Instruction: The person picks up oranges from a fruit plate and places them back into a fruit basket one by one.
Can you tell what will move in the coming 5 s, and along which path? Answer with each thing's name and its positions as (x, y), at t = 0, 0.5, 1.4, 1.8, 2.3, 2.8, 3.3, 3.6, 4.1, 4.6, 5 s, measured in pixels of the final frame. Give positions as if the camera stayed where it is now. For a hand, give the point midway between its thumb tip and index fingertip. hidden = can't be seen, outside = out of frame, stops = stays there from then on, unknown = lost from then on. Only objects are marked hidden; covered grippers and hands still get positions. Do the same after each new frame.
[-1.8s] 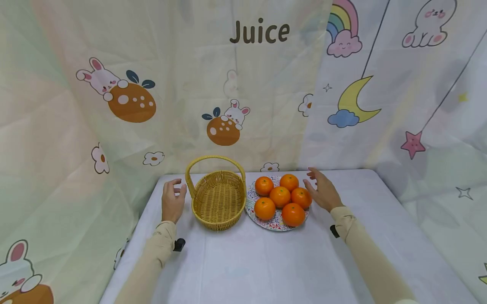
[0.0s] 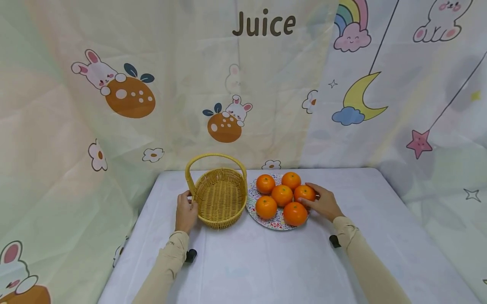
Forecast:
orange: (304, 195) (298, 185) (250, 186) (238, 193) (226, 201) (221, 205) stops
right hand: (305, 192) (298, 182) (250, 184) (237, 192) (223, 198) (218, 204) (217, 206) (218, 206) (219, 204) (221, 200) (233, 195)

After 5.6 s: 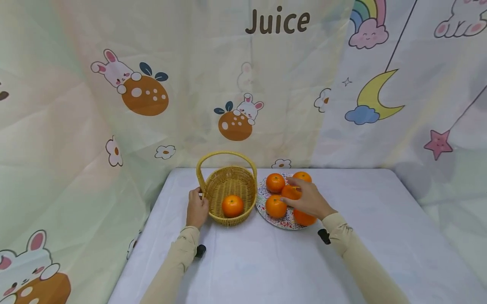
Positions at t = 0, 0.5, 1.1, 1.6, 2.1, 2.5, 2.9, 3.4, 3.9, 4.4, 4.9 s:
orange: (304, 216) (304, 216) (306, 213) (306, 210) (297, 197) (265, 189) (241, 188) (227, 183) (229, 177) (231, 180) (232, 185)
right hand: (285, 190) (303, 201) (304, 210) (305, 207) (293, 196) (262, 188) (237, 188) (223, 182) (227, 175) (230, 177) (232, 183)

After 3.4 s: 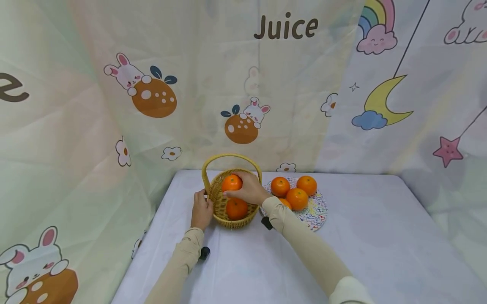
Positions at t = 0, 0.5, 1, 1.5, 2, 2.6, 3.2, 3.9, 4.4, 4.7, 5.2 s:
right hand: (228, 184) (232, 177) (235, 180) (237, 185) (237, 182) (237, 193) (278, 194) (298, 192) (297, 195) (297, 194) (295, 188)

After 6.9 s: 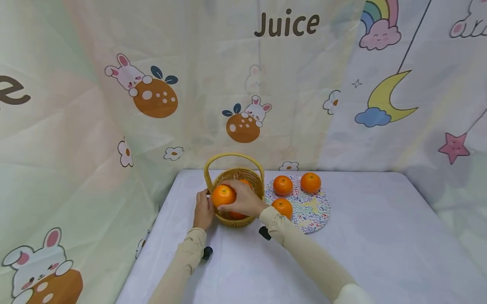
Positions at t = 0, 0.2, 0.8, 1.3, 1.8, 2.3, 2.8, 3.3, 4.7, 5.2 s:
right hand: (220, 197) (218, 197) (219, 198) (220, 203) (221, 202) (223, 197) (233, 192) (254, 195) (278, 207) (277, 205)

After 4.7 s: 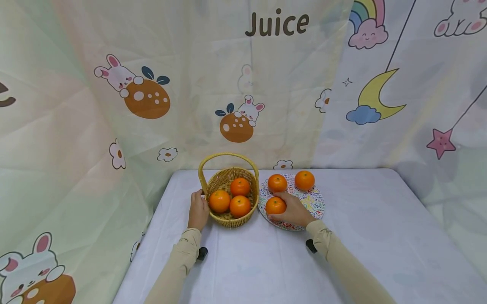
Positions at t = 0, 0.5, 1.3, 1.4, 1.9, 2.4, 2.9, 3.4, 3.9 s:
orange: (275, 207) (276, 204) (260, 197) (256, 197) (234, 191) (223, 179) (221, 184) stops
right hand: (273, 206) (272, 203) (257, 197) (252, 197) (230, 191) (221, 178) (219, 181) (220, 181) (224, 182)

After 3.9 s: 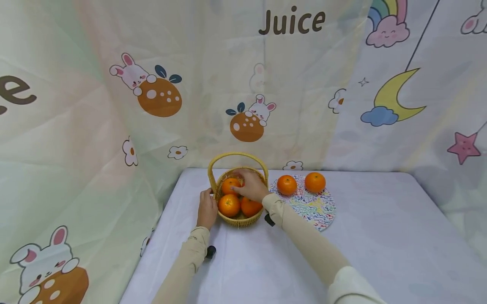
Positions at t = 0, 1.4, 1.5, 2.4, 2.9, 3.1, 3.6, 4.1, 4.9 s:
orange: (315, 182) (315, 182) (315, 182) (315, 182) (315, 181) (315, 181) (314, 180) (314, 176) (299, 177)
right hand: (233, 181) (271, 162) (278, 160) (316, 166) (317, 178) (317, 179) (317, 180) (314, 175) (298, 176)

